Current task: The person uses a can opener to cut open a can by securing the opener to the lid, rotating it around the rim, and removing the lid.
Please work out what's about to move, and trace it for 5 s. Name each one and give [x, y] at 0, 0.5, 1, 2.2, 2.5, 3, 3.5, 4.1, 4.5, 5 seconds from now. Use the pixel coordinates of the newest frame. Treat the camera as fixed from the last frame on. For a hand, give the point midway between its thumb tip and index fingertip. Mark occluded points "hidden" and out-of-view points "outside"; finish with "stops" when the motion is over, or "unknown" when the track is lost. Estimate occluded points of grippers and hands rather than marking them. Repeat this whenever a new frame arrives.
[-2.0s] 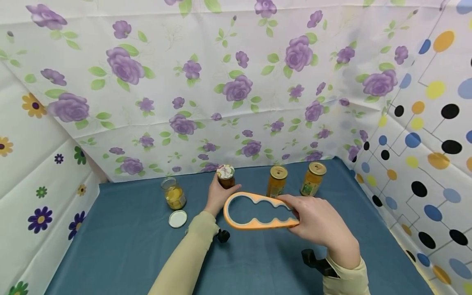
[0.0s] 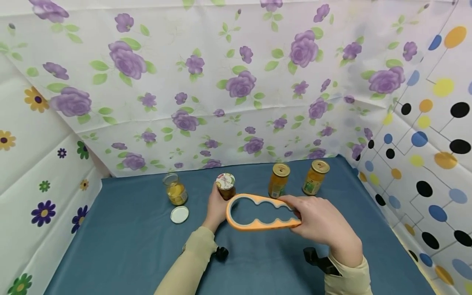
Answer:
orange jar opener: [264, 213] [265, 212] [260, 201] [250, 208] [251, 207] [254, 213] [249, 203] [248, 204] [250, 204] [252, 210]
glass jar of brown food: [226, 188] [220, 198] [226, 206] [247, 221] [247, 220] [251, 223] [245, 216] [245, 218] [246, 218] [249, 223]
white patterned jar lid: [226, 181] [220, 191] [226, 198] [250, 207] [252, 208] [255, 214] [249, 202] [248, 203] [250, 204] [252, 210]
left hand: [228, 185] [227, 194] [234, 200] [252, 218] [253, 216] [254, 221] [250, 217] [250, 219] [251, 220] [255, 227]
right hand: [278, 210] [280, 211] [274, 202] [261, 205] [261, 204] [261, 207] [256, 205] [256, 210] [258, 211] [261, 214]

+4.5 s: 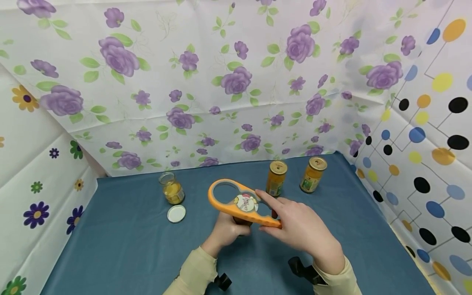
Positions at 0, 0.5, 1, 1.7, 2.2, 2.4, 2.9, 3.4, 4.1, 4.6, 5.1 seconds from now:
orange jar opener: [246, 203] [248, 208] [248, 215] stops
glass jar of brown food: [243, 217] [246, 222] [246, 227] [245, 227] [245, 227] [245, 227] [245, 227] [244, 226] [238, 220] [233, 214] [227, 202]
white patterned jar lid: [246, 202] [249, 208] [249, 215] stops
left hand: [249, 218] [252, 225] [253, 225] [251, 223] [252, 225] [252, 226] [252, 226] [252, 226] [249, 222] [251, 208] [240, 204]

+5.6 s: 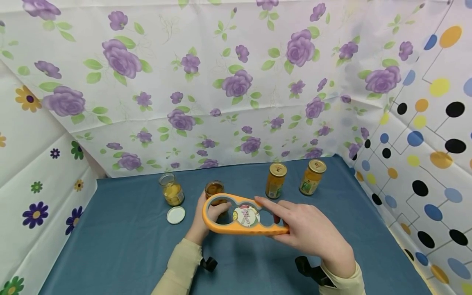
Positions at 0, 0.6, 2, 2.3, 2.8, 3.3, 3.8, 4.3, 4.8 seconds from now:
glass jar of brown food: [215, 196] [212, 192] [209, 184] stops
left hand: [225, 196] [218, 191] [210, 184] [209, 183] [206, 187] [193, 180] [189, 178] [198, 181] [200, 181]

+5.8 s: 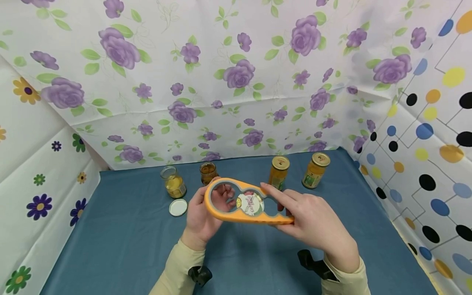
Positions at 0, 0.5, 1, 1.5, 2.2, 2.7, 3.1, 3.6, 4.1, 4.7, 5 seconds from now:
orange jar opener: [249, 202] [247, 204] [247, 205] [246, 206] [247, 209] [247, 209] [246, 213] stops
white patterned jar lid: [250, 203] [248, 205] [248, 206] [248, 207] [249, 210] [248, 209] [249, 213] [247, 217] [248, 217] [250, 218] [246, 212]
left hand: [215, 181] [233, 191] [243, 192] [242, 194] [244, 198] [244, 200] [246, 201] [245, 204] [245, 205] [247, 212] [243, 206]

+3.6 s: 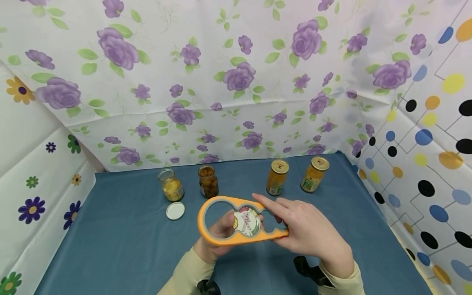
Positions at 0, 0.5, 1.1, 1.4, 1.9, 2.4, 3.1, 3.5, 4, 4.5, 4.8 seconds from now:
orange jar opener: [243, 221] [243, 221] [246, 223] [246, 221] [251, 209] [252, 206] [253, 205] [253, 205] [253, 205] [257, 202] [266, 189]
white patterned jar lid: [247, 222] [247, 222] [249, 223] [246, 217] [226, 199] [218, 202] [209, 206] [209, 213] [208, 212] [212, 209] [212, 209]
left hand: [245, 209] [245, 210] [247, 216] [242, 210] [229, 199] [219, 194] [215, 203] [213, 211] [210, 210] [215, 207] [214, 208]
right hand: [257, 214] [258, 214] [265, 212] [266, 207] [270, 198] [271, 194] [271, 192] [271, 192] [271, 193] [277, 191] [287, 185]

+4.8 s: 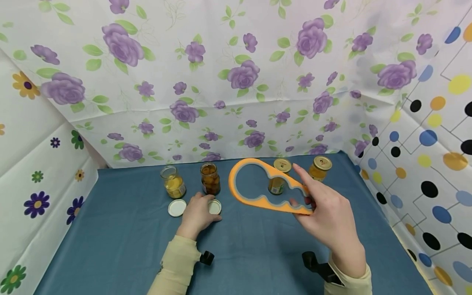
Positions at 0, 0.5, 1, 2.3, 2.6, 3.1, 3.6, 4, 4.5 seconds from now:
orange jar opener: [269, 188] [271, 186] [270, 187] [272, 186] [271, 187] [271, 186] [287, 177] [302, 174] [311, 172]
left hand: [216, 206] [216, 205] [216, 206] [216, 205] [216, 205] [217, 205] [238, 186] [264, 174] [275, 175]
right hand: [290, 184] [291, 183] [289, 184] [292, 184] [291, 184] [289, 183] [303, 179] [319, 176] [328, 175]

